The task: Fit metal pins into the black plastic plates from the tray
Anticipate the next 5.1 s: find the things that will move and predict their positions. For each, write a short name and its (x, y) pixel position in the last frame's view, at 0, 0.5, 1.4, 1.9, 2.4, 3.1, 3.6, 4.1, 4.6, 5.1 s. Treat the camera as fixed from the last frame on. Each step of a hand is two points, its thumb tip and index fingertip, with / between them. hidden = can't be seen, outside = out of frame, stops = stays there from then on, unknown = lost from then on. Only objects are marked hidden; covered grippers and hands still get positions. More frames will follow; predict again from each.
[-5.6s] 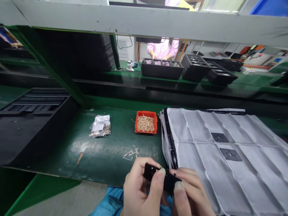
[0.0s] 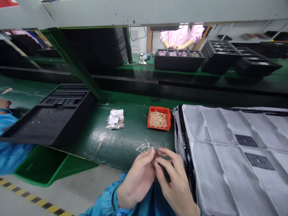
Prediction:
black plastic plate: (246, 141) (246, 141) (246, 141) (247, 136) (204, 165) (188, 165) (186, 166) (186, 168) (185, 170) (184, 169)
thin metal pin strip: (155, 156) (158, 159) (162, 161) (189, 166) (219, 171) (194, 162) (192, 161) hidden hidden hidden
left hand: (158, 150)/(158, 152) (157, 155)/(157, 156) (165, 166)/(159, 116) (275, 132)/(266, 123) (216, 168)/(218, 171) (193, 164)/(197, 164) (193, 164)/(197, 166) (189, 152)/(186, 165) (197, 157)/(177, 168) (192, 159)/(185, 166)
right hand: (160, 165)/(155, 162) (160, 161)/(155, 158) (174, 158)/(167, 165) outside (235, 180)/(228, 181) (204, 166)/(201, 171) (203, 168)/(201, 172) (214, 177)/(213, 175) (207, 174)/(204, 171) (205, 177)/(212, 168)

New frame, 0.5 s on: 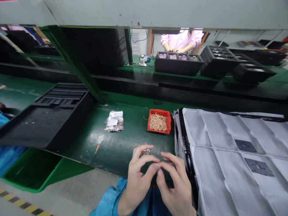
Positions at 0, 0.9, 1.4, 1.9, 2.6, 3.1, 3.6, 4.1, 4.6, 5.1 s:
black plastic plate: (246, 146) (246, 146) (247, 141) (206, 171) (190, 171) (188, 173) (188, 174) (188, 177) (186, 176) (184, 173)
thin metal pin strip: (159, 165) (164, 167) (193, 173) (222, 178) (197, 168) (195, 168) hidden hidden hidden hidden
left hand: (158, 160)/(158, 161) (169, 175)/(162, 120) (275, 139)/(266, 129) (221, 175)/(222, 179) (196, 172)/(200, 171) (197, 171)/(200, 173) (194, 159)/(189, 172) (202, 165)/(181, 176) (198, 167)/(188, 173) (186, 167)/(190, 172)
right hand: (162, 167)/(157, 164) (177, 164)/(169, 172) outside (240, 189)/(232, 190) (208, 173)/(205, 178) (207, 175)/(205, 180) (219, 186)/(219, 184) (212, 183)/(209, 179) (210, 186)/(218, 176) (209, 181)/(215, 181)

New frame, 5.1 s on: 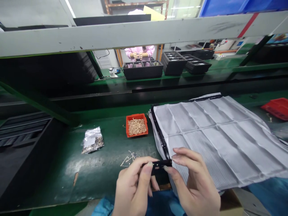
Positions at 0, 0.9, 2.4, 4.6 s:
black plastic plate: (158, 167) (157, 159) (146, 151) (148, 162)
left hand: (149, 161)/(157, 165) (146, 166)/(154, 159) (143, 153)/(148, 149) unknown
right hand: (173, 166)/(174, 163) (167, 160)/(163, 154) (149, 147)/(150, 153) (159, 160)/(155, 163)

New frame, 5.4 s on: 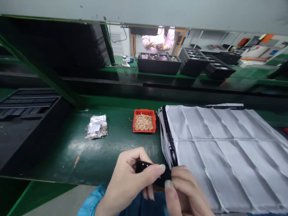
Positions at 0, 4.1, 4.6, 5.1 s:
thin metal pin strip: hidden hidden (125, 160) (128, 173)
left hand: (166, 165)/(150, 174) (127, 153)/(124, 160) (129, 166)/(130, 164) (132, 177)/(129, 175)
right hand: (171, 183)/(167, 188) (144, 200)/(143, 203) (133, 176)/(131, 185) (132, 177)/(129, 188)

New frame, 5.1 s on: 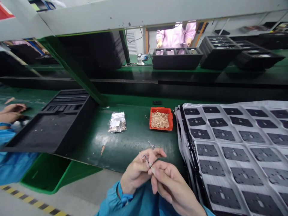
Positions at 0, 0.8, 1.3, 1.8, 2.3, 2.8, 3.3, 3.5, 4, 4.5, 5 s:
black plastic plate: (197, 121) (197, 121) (197, 121) (197, 117) (181, 156) (174, 159) (176, 163) (175, 163) (175, 165) (177, 166) (173, 174)
thin metal pin strip: (148, 164) (161, 144) (158, 165) (172, 158) (183, 153) (175, 156) hidden hidden hidden hidden hidden
left hand: (153, 167)/(149, 166) (112, 125)/(122, 122) (164, 155)/(167, 119) (200, 117)/(196, 115) (183, 154)/(183, 155) (176, 160)/(179, 163) (176, 158)/(186, 159) (175, 155)/(185, 160) (174, 153)/(182, 160) (177, 147)/(175, 164) (196, 174)/(176, 175)
right hand: (153, 168)/(150, 177) (149, 146)/(148, 145) (168, 155)/(163, 165) unknown

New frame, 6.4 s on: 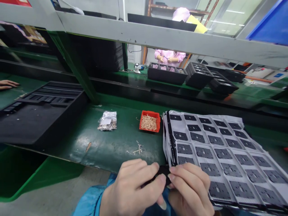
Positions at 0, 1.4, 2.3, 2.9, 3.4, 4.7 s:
thin metal pin strip: hidden hidden (139, 139) (146, 147) (144, 144) hidden
left hand: (163, 186)/(166, 181) (140, 143)/(139, 141) (140, 137)/(141, 141) (147, 146)/(147, 146) (146, 147)/(144, 149) (182, 133)/(180, 128)
right hand: (175, 172)/(167, 181) (161, 168)/(158, 172) (147, 156)/(144, 155) (150, 153)/(146, 151) (147, 151)/(142, 149) unknown

